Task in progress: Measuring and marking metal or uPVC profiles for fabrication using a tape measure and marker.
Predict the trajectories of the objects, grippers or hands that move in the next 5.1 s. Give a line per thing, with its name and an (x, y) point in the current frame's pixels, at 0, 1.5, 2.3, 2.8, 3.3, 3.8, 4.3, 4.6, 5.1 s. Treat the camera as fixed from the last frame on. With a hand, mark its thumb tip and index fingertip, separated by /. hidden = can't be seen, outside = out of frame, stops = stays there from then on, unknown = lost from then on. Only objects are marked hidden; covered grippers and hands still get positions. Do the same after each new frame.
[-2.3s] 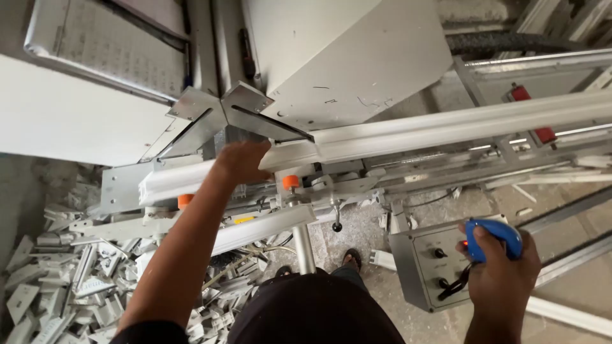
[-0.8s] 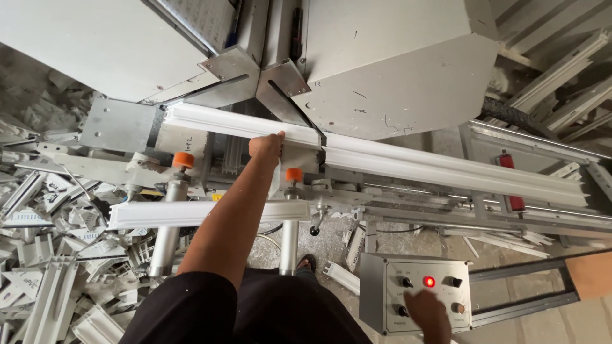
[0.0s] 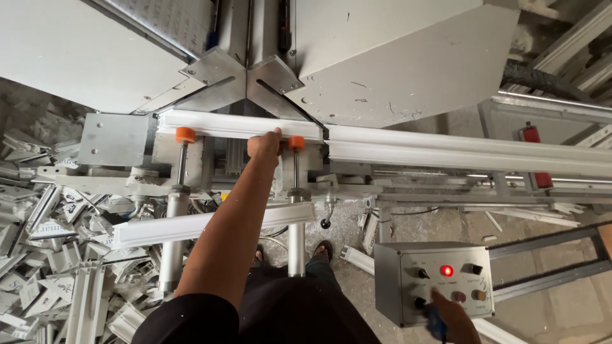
blue tape measure: (436, 323) hidden hidden (426, 300) (431, 323) (450, 319) (469, 315) (458, 319) (440, 325)
right hand: (433, 288)/(439, 297) (433, 295)/(448, 300) (422, 299)/(425, 296) (418, 297)/(424, 298) (429, 292)/(432, 295) (463, 283)/(466, 292) (466, 278)/(469, 292) (456, 288)/(463, 297) (420, 306)/(423, 304)

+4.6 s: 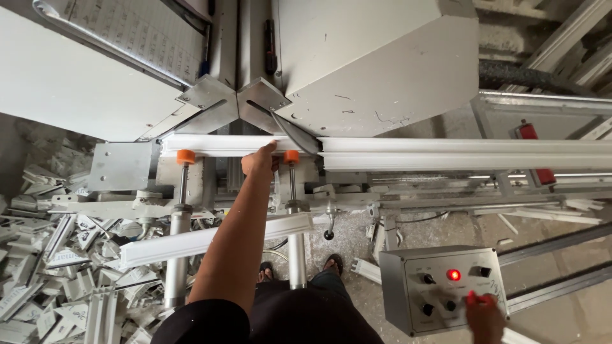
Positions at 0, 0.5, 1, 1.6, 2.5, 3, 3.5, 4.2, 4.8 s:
blue tape measure: (476, 323) (457, 331) (438, 339) hidden hidden hidden (454, 309) (595, 175) (554, 183)
short white mitred uPVC profile: (239, 146) (240, 145) (238, 143) (234, 145) (236, 143) (240, 147) (255, 142) (415, 155) (422, 168)
left hand: (275, 142)/(271, 152) (275, 140)/(269, 150) (275, 140)/(270, 150) (270, 143)/(265, 151) (267, 144)/(260, 154) (258, 149)/(254, 134) (256, 155)/(258, 124) (403, 201)/(399, 168) (417, 208)/(405, 173)
right hand: (469, 291)/(478, 300) (432, 310)/(435, 307) (430, 311)/(435, 313) (457, 296)/(478, 297) (453, 289)/(466, 290) (431, 299)/(438, 302) (475, 297)/(465, 288) (545, 167)/(564, 143) (525, 180)/(540, 158)

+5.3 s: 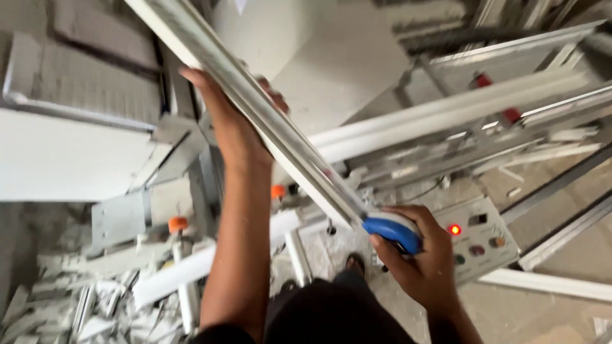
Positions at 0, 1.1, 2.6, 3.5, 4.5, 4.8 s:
blue tape measure: (392, 230) (398, 265) (467, 257) (512, 216) hidden hidden
short white mitred uPVC profile: (244, 100) (208, 130) (227, 251) (262, 207) (214, 238) (211, 238)
short white mitred uPVC profile: (210, 260) (210, 260) (232, 264) (264, 216) (217, 245) (215, 244)
black marker pen: (210, 78) (210, 78) hidden hidden hidden (187, 85)
left hand: (191, 84)/(248, 78) (144, 114)/(200, 103) (259, 269)/(238, 228) (243, 240)/(220, 219) (244, 252)/(213, 231) (240, 252)/(211, 230)
right hand: (375, 237)/(385, 210) (381, 267)/(395, 241) (290, 237)/(271, 220) (489, 222)/(516, 218) (202, 81)/(187, 82) (209, 93)/(200, 87)

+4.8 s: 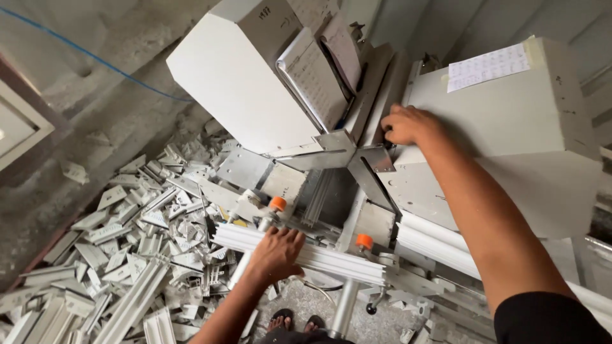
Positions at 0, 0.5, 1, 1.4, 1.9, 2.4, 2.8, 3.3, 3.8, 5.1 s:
short white mitred uPVC profile: (301, 252) (278, 268) (278, 268) (278, 268) (278, 268) (336, 273) (330, 280) (324, 281) (321, 279) (323, 273)
short white mitred uPVC profile: (299, 260) (276, 276) (276, 276) (276, 276) (276, 276) (334, 282) hidden hidden hidden (321, 283)
black marker pen: (390, 129) (424, 120) (377, 118) (316, 291) (345, 304) (349, 309) (465, 285) (429, 322) (416, 318) (462, 334)
left hand: (304, 279)/(298, 239) (321, 291)/(306, 258) (322, 318)/(313, 292) (325, 305)/(336, 302) (337, 319)/(341, 313) (295, 293)/(289, 262) (286, 297)/(291, 269) (362, 306)/(353, 272) (361, 306)/(352, 273) (268, 284)/(267, 238)
right hand: (390, 141)/(386, 130) (391, 119)/(397, 114) (390, 134)/(392, 120) (329, 294)/(323, 288) (355, 291)/(332, 292) (345, 287)/(353, 258) (449, 266)/(449, 257) (402, 297)/(408, 293) (392, 298)/(400, 297) (442, 298)/(443, 289)

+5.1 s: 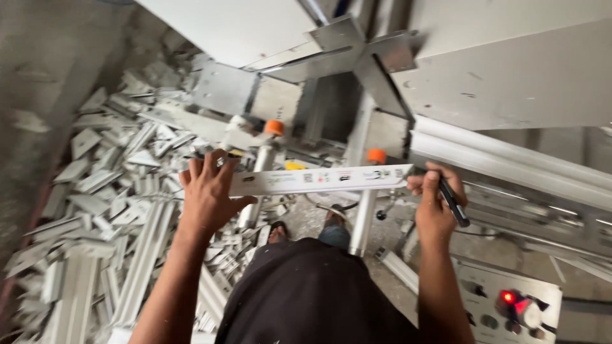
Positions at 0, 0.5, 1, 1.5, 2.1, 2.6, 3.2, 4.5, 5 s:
short white mitred uPVC profile: (311, 180) (309, 191) (318, 197) (325, 197) (323, 199) (313, 205) (305, 189) (306, 203) (325, 190)
short white mitred uPVC profile: (311, 189) hidden hidden hidden hidden (309, 193) (298, 186) (298, 198) (319, 182)
black marker pen: (450, 199) (198, 211) (348, 217) (331, 223) (344, 218) (362, 210) (334, 176) (321, 210) (341, 208)
left hand: (256, 206)/(241, 161) (246, 223)/(238, 202) (263, 235)/(249, 208) (268, 238)/(251, 211) (267, 241)/(251, 213) (267, 232)/(258, 214) (255, 221)/(264, 233) (242, 216)/(252, 229) (260, 200)/(267, 225)
right hand: (426, 173)/(426, 165) (189, 228)/(192, 196) (321, 203)/(320, 199) (300, 216)/(309, 211) (311, 214)/(320, 213) (323, 203)/(327, 201) (319, 166)/(311, 149) (298, 206)/(297, 175) (311, 205)/(314, 197)

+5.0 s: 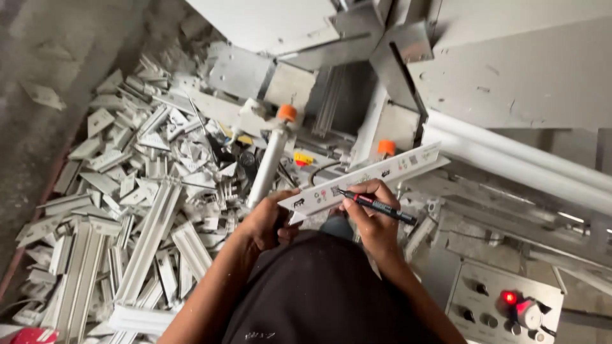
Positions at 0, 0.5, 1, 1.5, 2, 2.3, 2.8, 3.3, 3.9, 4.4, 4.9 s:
short white mitred uPVC profile: (366, 186) (371, 190) (368, 190) (367, 191) (350, 198) (347, 198) (346, 200) (344, 197) (344, 195) (312, 207) (307, 193)
short white mitred uPVC profile: (361, 178) (365, 181) (362, 183) (362, 183) (346, 191) (345, 192) (344, 193) (341, 191) (341, 189) (315, 197) (309, 184)
black marker pen: (379, 206) (364, 213) (372, 213) (370, 215) (448, 202) (451, 202) (448, 199) (453, 196) (466, 198) (381, 214) (357, 209)
left hand: (295, 188)/(298, 214) (302, 192)/(304, 214) (300, 192)/(306, 210) (299, 194)/(306, 209) (282, 191)/(292, 206) (281, 190)/(286, 208) (281, 189)/(285, 210) (274, 191)/(284, 209) (277, 190)/(285, 208) (282, 201)/(292, 187) (282, 154)/(286, 132)
right hand: (348, 199)/(352, 192) (333, 207)/(341, 202) (340, 205)/(349, 203) (339, 206)/(348, 205) (417, 187)/(422, 186) (423, 189)/(428, 188) (421, 187)/(425, 187) (426, 184)/(431, 183) (435, 184)/(440, 183) (355, 226)/(365, 190) (338, 204)/(345, 185)

